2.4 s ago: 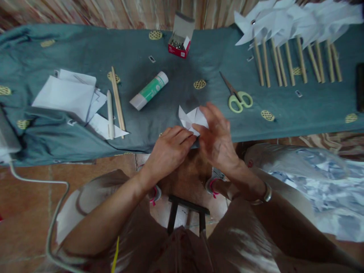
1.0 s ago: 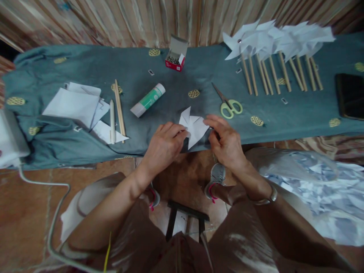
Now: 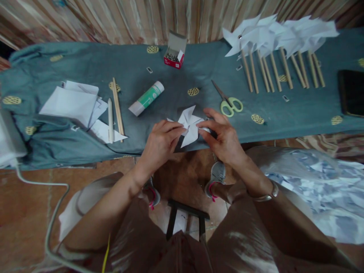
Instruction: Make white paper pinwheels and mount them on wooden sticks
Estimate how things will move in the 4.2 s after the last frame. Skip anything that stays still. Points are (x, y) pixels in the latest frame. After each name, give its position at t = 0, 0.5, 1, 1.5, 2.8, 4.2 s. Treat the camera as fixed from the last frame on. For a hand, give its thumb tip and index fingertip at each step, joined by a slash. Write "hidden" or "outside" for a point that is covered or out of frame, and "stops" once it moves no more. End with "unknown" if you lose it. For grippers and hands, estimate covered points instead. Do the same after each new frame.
white paper pinwheel: (188, 127) (190, 125) (194, 127) (195, 123) (192, 133) (191, 132)
left hand: (181, 134)/(186, 131) (183, 131)/(187, 126) (189, 134)/(190, 119) (178, 121)/(178, 117) (194, 137)/(189, 125) (194, 137)/(189, 123)
right hand: (201, 131)/(196, 128) (199, 131)/(198, 127) (193, 135)/(195, 136) (201, 130)/(203, 131) (195, 145)/(195, 147) (191, 138)/(194, 139)

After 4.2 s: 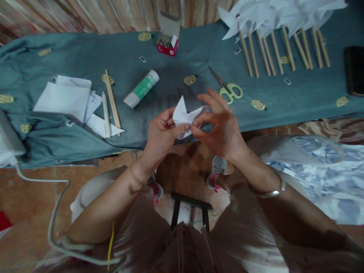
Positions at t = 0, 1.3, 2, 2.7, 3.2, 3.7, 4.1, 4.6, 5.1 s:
white paper pinwheel: (188, 121) (187, 119) (185, 107) (183, 112) (185, 113) (185, 115) (187, 116) stops
left hand: (191, 125)/(186, 111) (192, 123)/(187, 111) (185, 112)/(181, 106) (185, 115)/(182, 107) (186, 115)/(182, 108) (188, 117)/(181, 110) (190, 119)/(181, 111) stops
right hand: (189, 128)/(192, 129) (191, 126)/(193, 128) (205, 100)/(202, 105) (195, 113)/(195, 112) (195, 116)/(196, 116) (191, 122)/(196, 120) (192, 124)/(196, 123) (190, 122)/(195, 128) (190, 124)/(195, 129)

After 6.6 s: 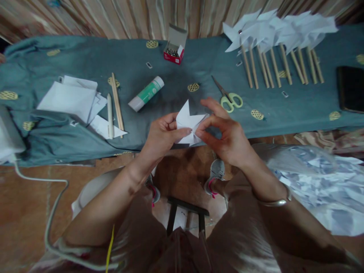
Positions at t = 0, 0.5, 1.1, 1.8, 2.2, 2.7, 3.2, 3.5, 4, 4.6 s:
white paper pinwheel: (191, 127) (190, 126) (191, 127) (190, 127) (188, 124) (184, 113) (179, 109) (176, 107) (174, 109) (178, 110)
left hand: (197, 130)/(190, 123) (199, 128)/(191, 120) (200, 130)/(193, 123) (198, 130)/(192, 119) (194, 127)/(190, 119) (185, 116)/(181, 108) (180, 111)/(177, 107) (177, 110)/(172, 105) (175, 110)/(170, 104) (180, 111)/(173, 103)
right hand: (197, 134)/(197, 135) (195, 131)/(197, 134) (196, 131)/(197, 135) (195, 131)/(195, 131) (194, 128)/(195, 130) (197, 109)/(194, 120) (187, 108)/(185, 113) (183, 105)/(184, 111) (173, 111)/(177, 110) (175, 111)/(179, 111)

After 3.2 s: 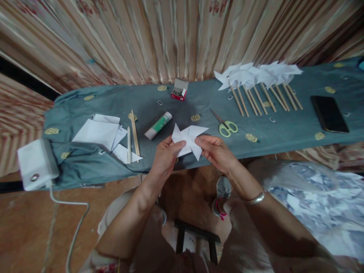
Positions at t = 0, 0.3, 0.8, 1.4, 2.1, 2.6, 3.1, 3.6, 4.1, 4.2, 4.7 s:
white paper pinwheel: (188, 140) (186, 139) (183, 139) (187, 139) (199, 143) (225, 153) (195, 139) (181, 144) (176, 142) (176, 141) (174, 134)
left hand: (189, 142)/(186, 137) (187, 141)/(182, 135) (185, 141)/(180, 134) (189, 140)/(182, 133) (205, 150)/(196, 144) (234, 160)/(222, 152) (197, 142)/(193, 140) (181, 148)/(184, 144) (177, 144)/(180, 141) (177, 143)/(180, 141) (174, 137)/(174, 134)
right hand: (195, 141)/(193, 142) (192, 139)/(192, 141) (184, 143)/(186, 139) (185, 141)/(187, 140) (201, 148)/(195, 144) (228, 159)/(223, 152) (190, 145)/(192, 140) (174, 150)/(177, 144) (170, 145)/(176, 140) (171, 144)/(177, 140) (202, 114)/(202, 117)

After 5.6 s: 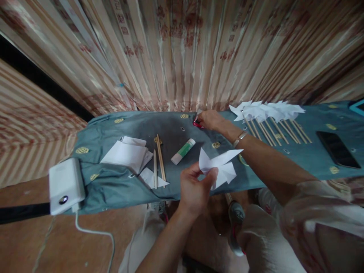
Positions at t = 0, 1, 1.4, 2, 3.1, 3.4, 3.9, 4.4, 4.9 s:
white paper pinwheel: (218, 165) (218, 167) (218, 167) (216, 167) (195, 153) (187, 149) (182, 147) (181, 147) (196, 149)
small metal thumbtack: hidden hidden hidden hidden hidden hidden hidden (203, 122) (219, 155)
left hand: (220, 169)/(219, 171) (219, 171)/(220, 173) (219, 172)/(218, 175) (218, 171)/(218, 175) (198, 157)/(194, 155) (190, 152)/(186, 149) (185, 150)/(182, 146) (184, 150)/(181, 147) (199, 152)/(195, 152)

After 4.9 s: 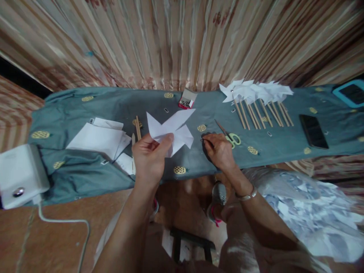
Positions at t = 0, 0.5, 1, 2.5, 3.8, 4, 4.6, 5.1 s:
white paper pinwheel: (171, 132) (188, 129) (194, 129) (202, 136) (206, 139) (202, 136) stops
small metal thumbtack: (202, 139) hidden hidden (206, 142) (211, 145) (213, 145) hidden hidden
left hand: (175, 134)/(170, 135) (189, 133)/(185, 130) (196, 132)/(191, 131) (210, 140)/(203, 138) (214, 143)/(207, 140) (208, 140)/(203, 137) (204, 140)/(200, 137) (203, 141)/(199, 137)
right hand: (206, 141)/(201, 139) (202, 140)/(200, 144) (207, 145)/(202, 148) (208, 146)/(208, 144) (212, 148)/(212, 145) (214, 149)/(214, 146) (228, 147)/(226, 144) (211, 144)/(210, 143)

